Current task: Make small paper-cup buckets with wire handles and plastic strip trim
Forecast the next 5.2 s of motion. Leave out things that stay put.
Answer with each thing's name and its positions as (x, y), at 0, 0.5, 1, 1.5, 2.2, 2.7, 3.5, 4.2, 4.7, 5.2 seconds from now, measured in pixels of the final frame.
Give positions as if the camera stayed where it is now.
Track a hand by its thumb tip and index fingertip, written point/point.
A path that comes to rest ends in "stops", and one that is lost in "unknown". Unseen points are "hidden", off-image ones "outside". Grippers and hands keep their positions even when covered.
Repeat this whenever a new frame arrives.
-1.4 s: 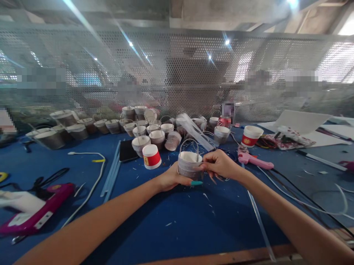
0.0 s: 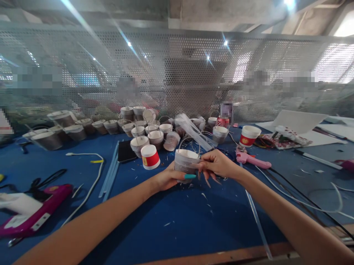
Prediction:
left hand: (188, 178)/(196, 162) (187, 176)/(197, 163) (195, 179)/(199, 161) (188, 177)/(197, 160) (194, 178)/(198, 160) (188, 175)/(195, 162) (189, 177)/(194, 159) (189, 175)/(194, 159) stops

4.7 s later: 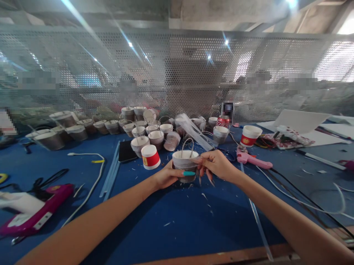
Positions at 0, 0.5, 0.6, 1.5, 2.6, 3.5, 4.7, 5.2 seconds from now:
grey wrapped paper-cup bucket with wire handle: (186, 166) (185, 166) (186, 167) (187, 168) (189, 167) (187, 168) (181, 164) (177, 161)
pink hot glue gun: (250, 158) (250, 158) (250, 158) (250, 158) (250, 158) (250, 158) (250, 158) (239, 147)
left hand: (188, 174)/(194, 158) (187, 176)/(195, 159) (187, 178)/(196, 161) (184, 177)/(194, 161) (184, 171)/(194, 151) (188, 161)/(190, 152) (183, 156)/(185, 152) (171, 147)/(185, 152)
right hand: (194, 161)/(199, 170) (195, 162)/(202, 168) (195, 163)/(202, 169) (192, 164)/(201, 170) (193, 160)/(188, 159) (187, 161)/(187, 162) (185, 174)/(185, 158) unknown

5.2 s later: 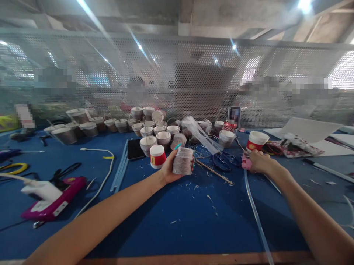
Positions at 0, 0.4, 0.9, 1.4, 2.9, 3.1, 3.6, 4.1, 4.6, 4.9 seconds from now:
pink hot glue gun: (245, 152) (239, 145) (225, 156) (222, 159) (222, 161) (224, 159) (223, 160) (222, 160) (224, 159) (222, 162)
left hand: (179, 147)/(191, 153) (179, 148)/(191, 154) (184, 153)/(190, 155) stops

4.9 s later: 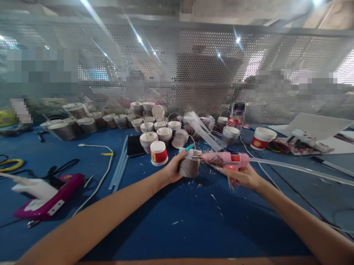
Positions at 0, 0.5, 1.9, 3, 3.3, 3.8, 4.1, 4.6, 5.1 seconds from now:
grey wrapped paper-cup bucket with wire handle: (190, 163) (190, 164) (188, 160) (184, 157) stops
pink hot glue gun: (230, 160) (231, 159) (262, 161) (267, 164) stops
thin wooden stick: (215, 169) (215, 169) (215, 169) (193, 147) (190, 156) (190, 159) stops
right hand: (219, 171)/(213, 166) (221, 168)/(215, 166) (265, 164)/(273, 158) (200, 153)/(200, 164) (196, 162)/(198, 173) (193, 166)/(191, 174) (194, 164)/(193, 174) (195, 167)/(196, 168) (195, 165)/(192, 167)

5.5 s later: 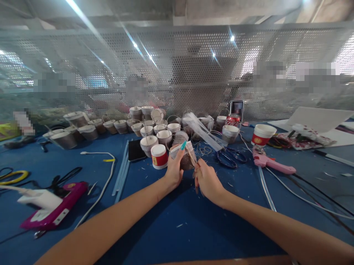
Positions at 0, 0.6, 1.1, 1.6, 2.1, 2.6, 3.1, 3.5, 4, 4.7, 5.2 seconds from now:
thin wooden stick: (193, 160) (194, 161) (195, 163) (198, 157) (193, 161) (193, 159) (195, 162) (202, 152) (204, 150) (215, 149) hidden
left hand: (183, 148)/(182, 146) (183, 148)/(182, 147) (184, 148)/(184, 146) (181, 147)/(183, 146) (181, 147)/(183, 147) (182, 147)/(184, 147) (182, 148)/(183, 148) (180, 146)/(183, 147) (180, 146)/(183, 147) (197, 161)/(188, 148) (199, 163)/(184, 144)
right hand: (195, 165)/(196, 172) (195, 163)/(196, 172) (193, 164)/(196, 171) (200, 158)/(201, 170) (196, 164)/(197, 174) (194, 162)/(197, 170) (193, 164)/(196, 171) (201, 156)/(201, 166) (205, 155)/(204, 163) (217, 156)/(221, 152) (210, 160)/(206, 144)

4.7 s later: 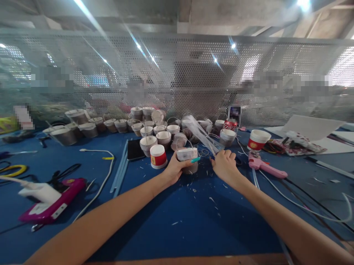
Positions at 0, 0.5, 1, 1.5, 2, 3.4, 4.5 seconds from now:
grey wrapped paper-cup bucket with wire handle: (188, 159) (186, 154) (188, 155) (187, 154) (191, 156) (188, 154) (197, 170)
left hand: (194, 162)/(187, 149) (196, 164)/(182, 145) (198, 167)/(185, 145) (192, 156)/(185, 147) (197, 167)/(189, 147) (196, 163)/(182, 146) (202, 187)/(207, 151)
right hand: (213, 159)/(218, 155) (207, 161)/(204, 146) (208, 166)/(194, 144) (208, 148)/(210, 154) (206, 157)/(207, 148) (206, 160)/(204, 142) (200, 189)/(188, 167)

